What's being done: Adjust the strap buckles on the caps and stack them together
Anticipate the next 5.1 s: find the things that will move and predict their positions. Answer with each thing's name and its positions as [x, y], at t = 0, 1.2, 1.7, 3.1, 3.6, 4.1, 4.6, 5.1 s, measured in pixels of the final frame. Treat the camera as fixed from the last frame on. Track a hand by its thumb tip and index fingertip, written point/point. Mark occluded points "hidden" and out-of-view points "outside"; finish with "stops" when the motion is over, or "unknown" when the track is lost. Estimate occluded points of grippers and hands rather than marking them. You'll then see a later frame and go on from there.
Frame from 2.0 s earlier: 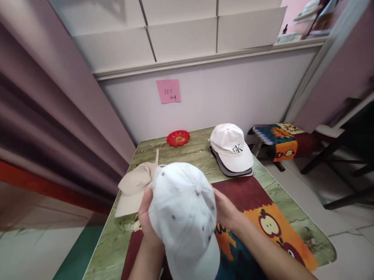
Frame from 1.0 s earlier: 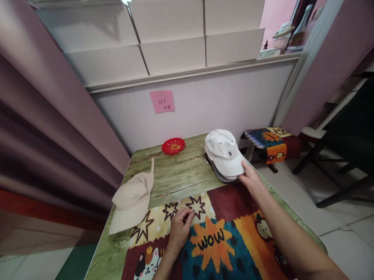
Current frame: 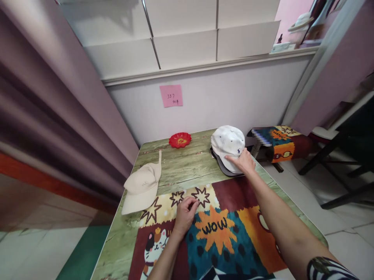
beige cap: [142, 187] [147, 187] [155, 180] [199, 193] [201, 199] [203, 198] [203, 202] [201, 199]
left hand: [198, 201]/[199, 206] [150, 181]/[127, 178] [158, 180]/[136, 168] [187, 184]/[185, 188] [187, 185]/[186, 186] [188, 184]/[187, 182] [191, 189]/[194, 183] [192, 186]/[187, 182]
right hand: [224, 157]/[240, 149] [188, 181]/[189, 178] [185, 179]/[184, 181] [206, 177]/[207, 176] [200, 176]/[200, 182] [194, 186]/[200, 187] [190, 189]/[194, 188] [197, 178]/[203, 185]

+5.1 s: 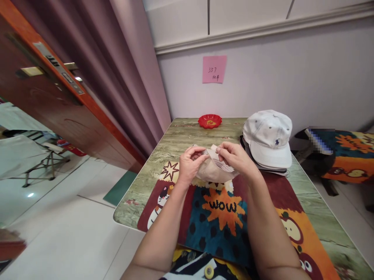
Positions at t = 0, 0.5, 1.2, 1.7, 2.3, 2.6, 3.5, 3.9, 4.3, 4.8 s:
left hand: [209, 156]/[206, 151] [211, 157]/[209, 152] [213, 160]/[215, 157] [206, 158]/[208, 154] [210, 158]/[211, 155] [209, 158]/[211, 155] [211, 160]/[213, 157] [211, 160]/[214, 156] [210, 159]/[210, 153] [211, 160]/[208, 161]
right hand: [217, 149]/[221, 158] [214, 155]/[218, 161] [216, 159]/[218, 165] [220, 157]/[220, 159] [216, 156]/[218, 161] [214, 155]/[215, 159] [215, 157]/[216, 162] [211, 159]/[215, 166] [211, 159]/[214, 165] [211, 161]/[211, 164]

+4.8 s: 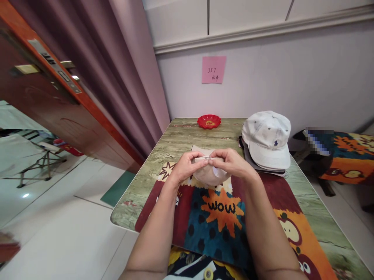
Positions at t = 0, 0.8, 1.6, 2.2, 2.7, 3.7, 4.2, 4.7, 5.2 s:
beige cap: [211, 170] [210, 168] [211, 154] [208, 151] [208, 152] [211, 151] [209, 151] stops
left hand: [209, 161]/[207, 162] [204, 162]/[204, 164] [205, 146]/[205, 147] [204, 147]/[204, 149] [206, 145]/[208, 147] [209, 149]/[209, 148] [208, 148]/[208, 150] [207, 148]/[207, 151] [199, 145]/[199, 149]
right hand: [209, 162]/[210, 165] [214, 160]/[214, 164] [224, 145]/[222, 148] [214, 147]/[214, 149] unknown

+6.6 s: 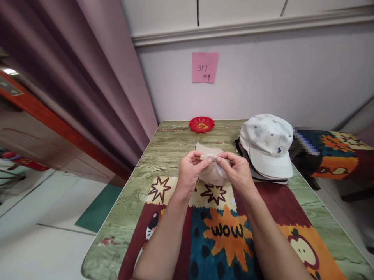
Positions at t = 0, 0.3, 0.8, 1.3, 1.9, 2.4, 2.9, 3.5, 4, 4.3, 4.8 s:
beige cap: [212, 166] [211, 165] [211, 165] [213, 167] [212, 167] [217, 185] [235, 187] [203, 182] [236, 147] [294, 87] [265, 142]
left hand: [214, 159]/[204, 158] [210, 157]/[202, 160] [210, 157]/[202, 160] [210, 162]/[207, 151] [209, 164]/[209, 168] [204, 166]/[203, 173] [186, 158]/[213, 157] [181, 147]/[196, 144] [195, 153]/[210, 157] [214, 184]/[213, 185] [213, 187]/[213, 188]
right hand: [216, 158]/[215, 161] [213, 160]/[211, 162] [213, 159]/[212, 162] [215, 161]/[214, 164] [214, 163]/[214, 168] [237, 185]/[237, 180] unknown

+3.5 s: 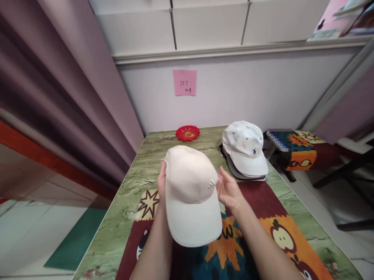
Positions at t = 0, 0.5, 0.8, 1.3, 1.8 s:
beige cap: [192, 191] [218, 153] [256, 101] [244, 146] [242, 145]
left hand: [168, 160]/[182, 155] [182, 164]/[196, 165] [204, 191]/[202, 192] [203, 194]/[203, 195] [201, 194]/[203, 195]
right hand: [219, 167]/[209, 172] [244, 166]/[240, 158] [274, 128]/[272, 125] [265, 155]/[270, 157] [236, 153]/[268, 144]

